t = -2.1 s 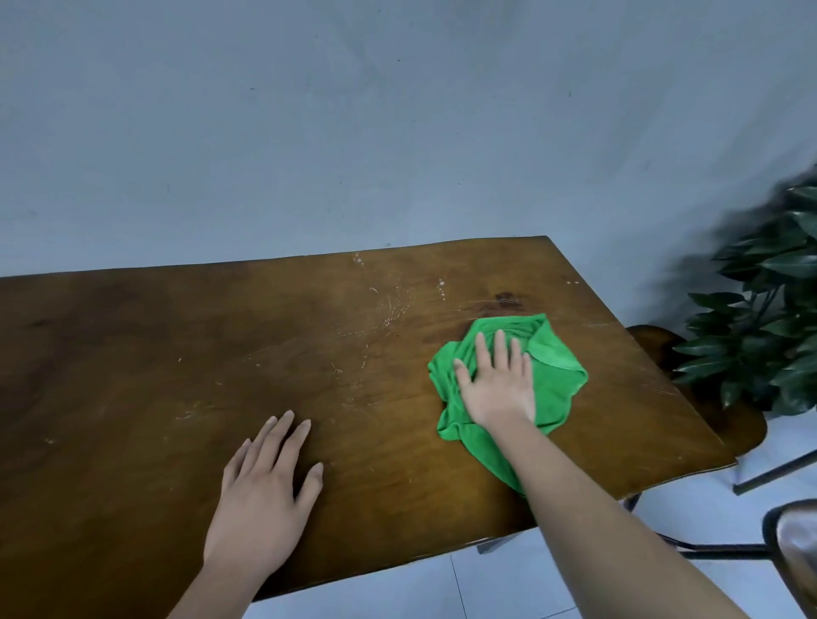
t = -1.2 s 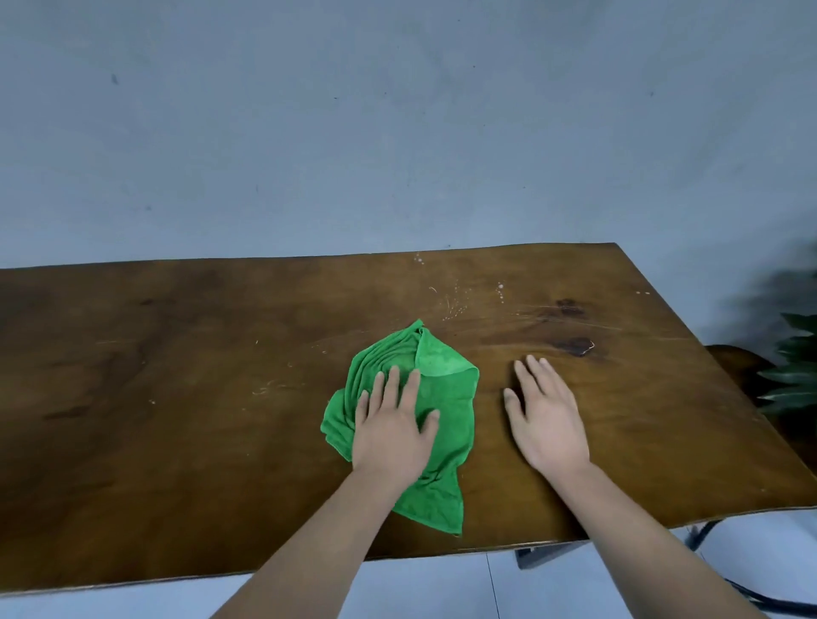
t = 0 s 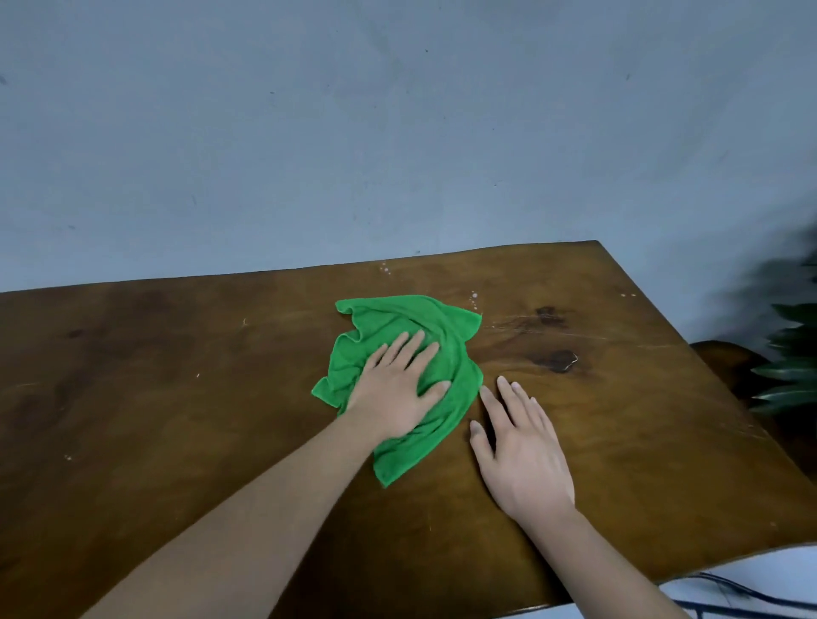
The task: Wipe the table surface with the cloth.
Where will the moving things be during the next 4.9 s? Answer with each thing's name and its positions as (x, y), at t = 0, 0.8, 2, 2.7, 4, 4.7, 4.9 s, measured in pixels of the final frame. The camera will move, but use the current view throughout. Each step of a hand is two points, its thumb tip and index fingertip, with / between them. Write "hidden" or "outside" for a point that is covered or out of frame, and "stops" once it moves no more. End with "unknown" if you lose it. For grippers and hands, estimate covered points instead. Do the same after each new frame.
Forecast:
green cleaning cloth: (406, 374) (459, 330) (515, 387) (468, 378) (602, 297) (463, 443) (522, 448)
left hand: (448, 377)/(433, 336) (513, 338)/(494, 305) (551, 388)/(548, 357) (375, 375)/(358, 347) (377, 363)/(353, 337) stops
right hand: (475, 416)/(484, 382) (478, 418)/(486, 389) (591, 377)/(591, 354) (402, 368)/(412, 332) (588, 280)/(594, 264) (418, 465)/(409, 418) (502, 446)/(493, 399)

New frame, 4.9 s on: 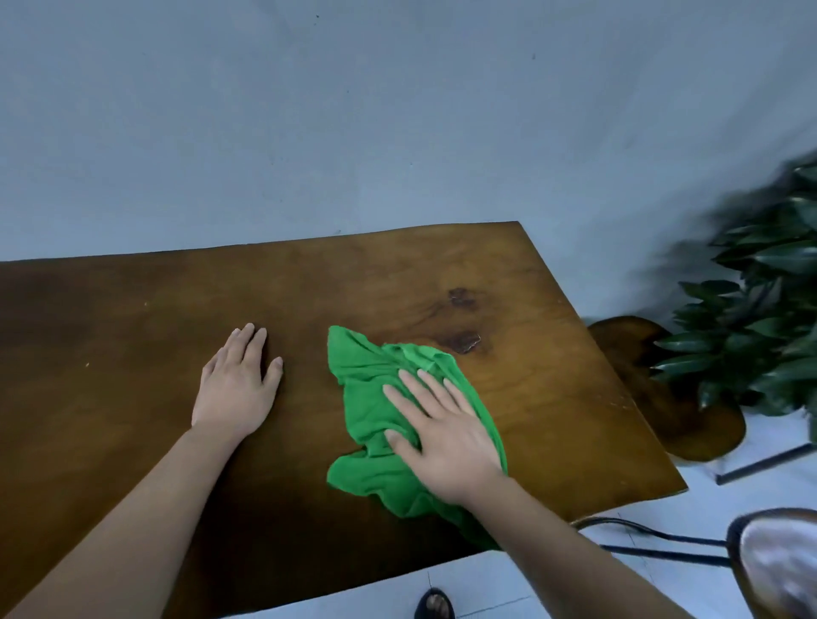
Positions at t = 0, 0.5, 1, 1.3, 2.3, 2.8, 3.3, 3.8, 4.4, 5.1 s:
green cleaning cloth: (411, 428) (582, 417) (415, 484) (521, 457) (510, 480) (601, 349) (576, 335) (529, 277) (577, 507) (457, 464)
left hand: (279, 354)/(260, 328) (316, 407)/(295, 368) (314, 407)/(294, 369) (314, 405)/(294, 367) (459, 441)/(453, 395) (576, 312)/(582, 314) (562, 312)/(569, 307) (498, 295)/(504, 287) (472, 304)/(475, 307) (424, 369)/(426, 368)
right hand: (390, 427)/(390, 382) (541, 385)/(566, 356) (333, 519)/(350, 449) (494, 438)/(494, 397) (494, 384)/(479, 406) (611, 298)/(593, 278) (580, 329)/(563, 309) (511, 300)/(492, 276) (568, 514)/(551, 537) (468, 478)/(445, 478)

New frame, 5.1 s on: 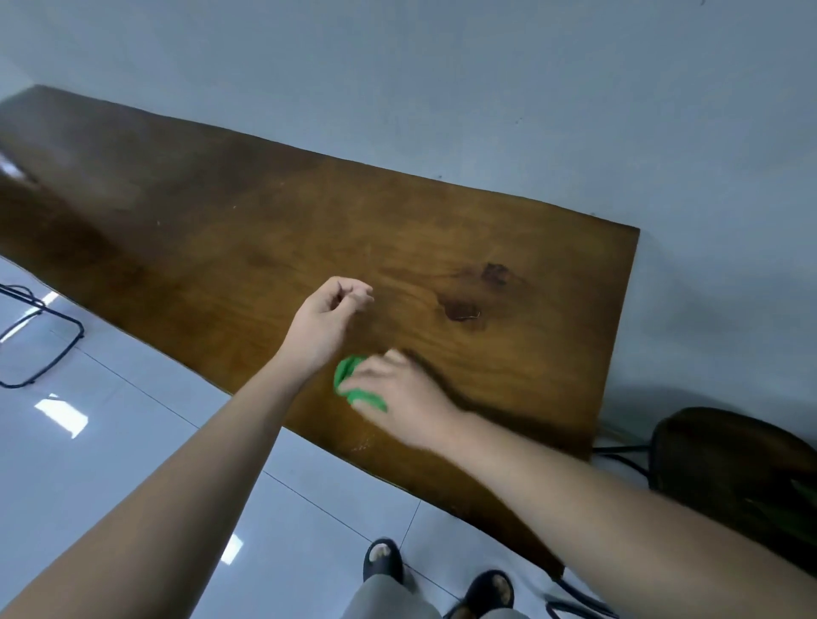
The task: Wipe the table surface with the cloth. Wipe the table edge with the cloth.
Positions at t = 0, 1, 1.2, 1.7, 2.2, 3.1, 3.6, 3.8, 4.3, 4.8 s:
green cleaning cloth: (357, 383) (641, 263) (633, 266) (618, 402) (625, 313) (583, 519) (498, 570) (379, 508) (404, 515) (244, 425)
left hand: (360, 290)/(369, 293) (568, 347)/(562, 292) (568, 346)/(559, 298) (567, 347)/(556, 301) (569, 348)/(556, 302) (503, 423)/(525, 382) (406, 432)/(432, 399) (369, 430)/(396, 397) (278, 414)/(310, 384) (250, 353)/(280, 341)
right hand: (357, 397)/(341, 385) (656, 243)/(655, 236) (643, 241)/(640, 233) (611, 415)/(616, 386) (632, 297)/(631, 283) (602, 505)/(593, 473) (530, 583)/(571, 580) (411, 508)/(450, 504) (423, 517)/(473, 532) (260, 428)/(274, 431)

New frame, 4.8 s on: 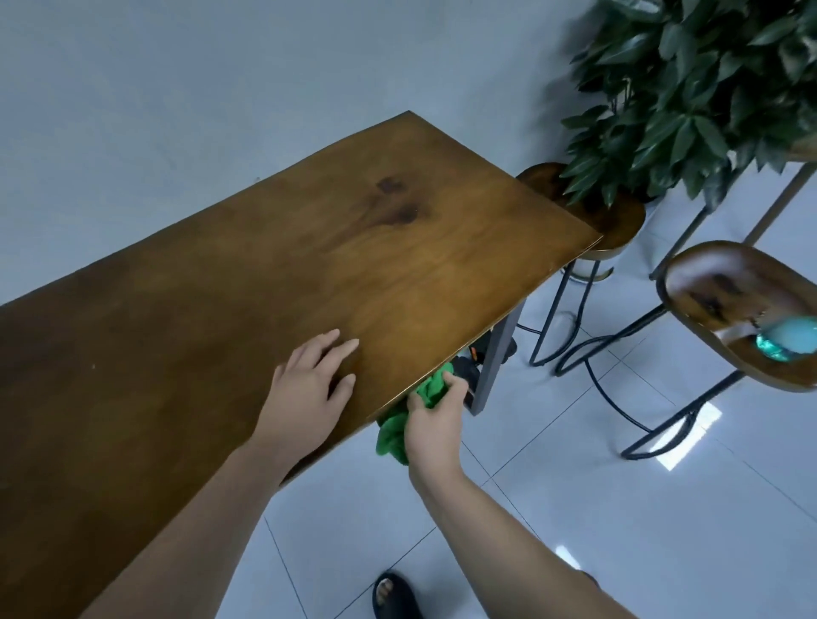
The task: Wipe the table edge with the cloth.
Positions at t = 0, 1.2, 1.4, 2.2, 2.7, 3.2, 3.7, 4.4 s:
green cleaning cloth: (411, 411) (383, 428) (276, 511) (339, 461) (200, 556) outside (156, 601) outside
left hand: (347, 370)/(352, 339) (275, 417)/(283, 380) (273, 420)/(284, 383) (85, 569)/(116, 497) outside/(37, 542) outside/(26, 551) outside/(30, 545) outside/(28, 547)
right hand: (422, 396)/(437, 376) (391, 407)/(404, 397) (292, 493)/(298, 481) (340, 464)/(373, 414) (189, 575)/(233, 513) outside (147, 613)/(193, 548) outside

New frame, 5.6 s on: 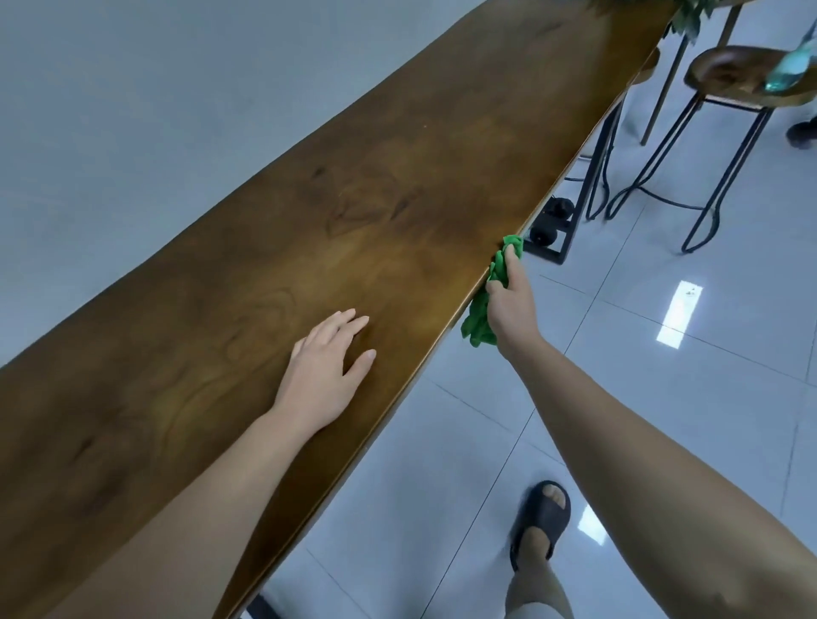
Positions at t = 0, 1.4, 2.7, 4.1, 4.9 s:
green cleaning cloth: (492, 290) (365, 463) (301, 561) outside outside
left hand: (371, 346)/(364, 313) (272, 487)/(273, 432) outside/(109, 577) outside outside
right hand: (496, 288)/(507, 247) (365, 480)/(387, 416) (302, 566)/(325, 488) outside outside

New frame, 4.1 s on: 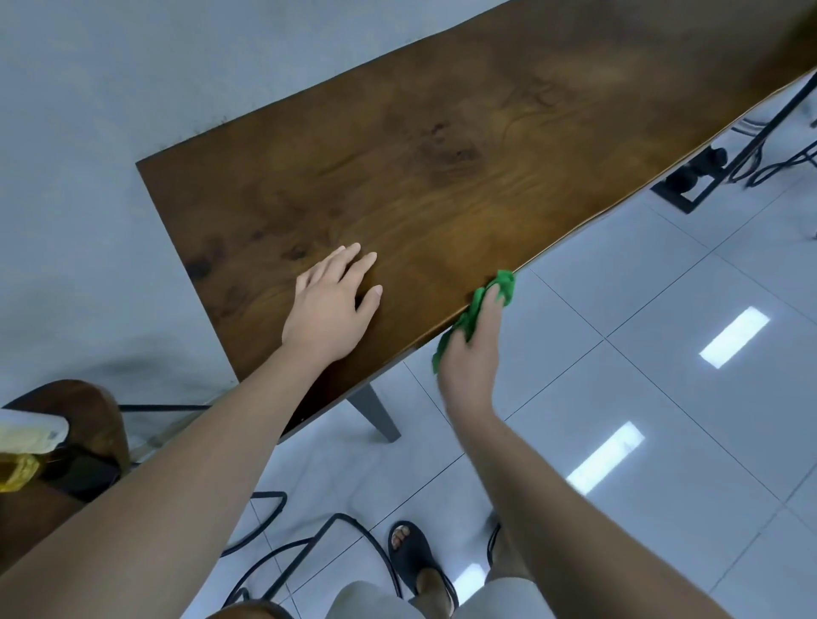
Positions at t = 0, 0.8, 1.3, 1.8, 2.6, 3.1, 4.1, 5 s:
green cleaning cloth: (468, 319) (369, 398) (244, 506) (216, 402) (171, 361) (122, 267) (162, 249) (258, 441)
left hand: (376, 282)/(368, 252) (372, 285)/(368, 256) (320, 284)/(322, 260) (149, 389)/(182, 363) (149, 356)/(160, 337) (113, 273)/(108, 259) (151, 237)/(162, 241) (245, 433)/(263, 435)
right hand: (467, 332)/(499, 276) (361, 425)/(393, 362) (272, 539)/(251, 467) (238, 393)/(198, 344) (202, 380)/(116, 344) (183, 218)/(175, 193) (174, 215)/(173, 190) (176, 218)/(175, 194)

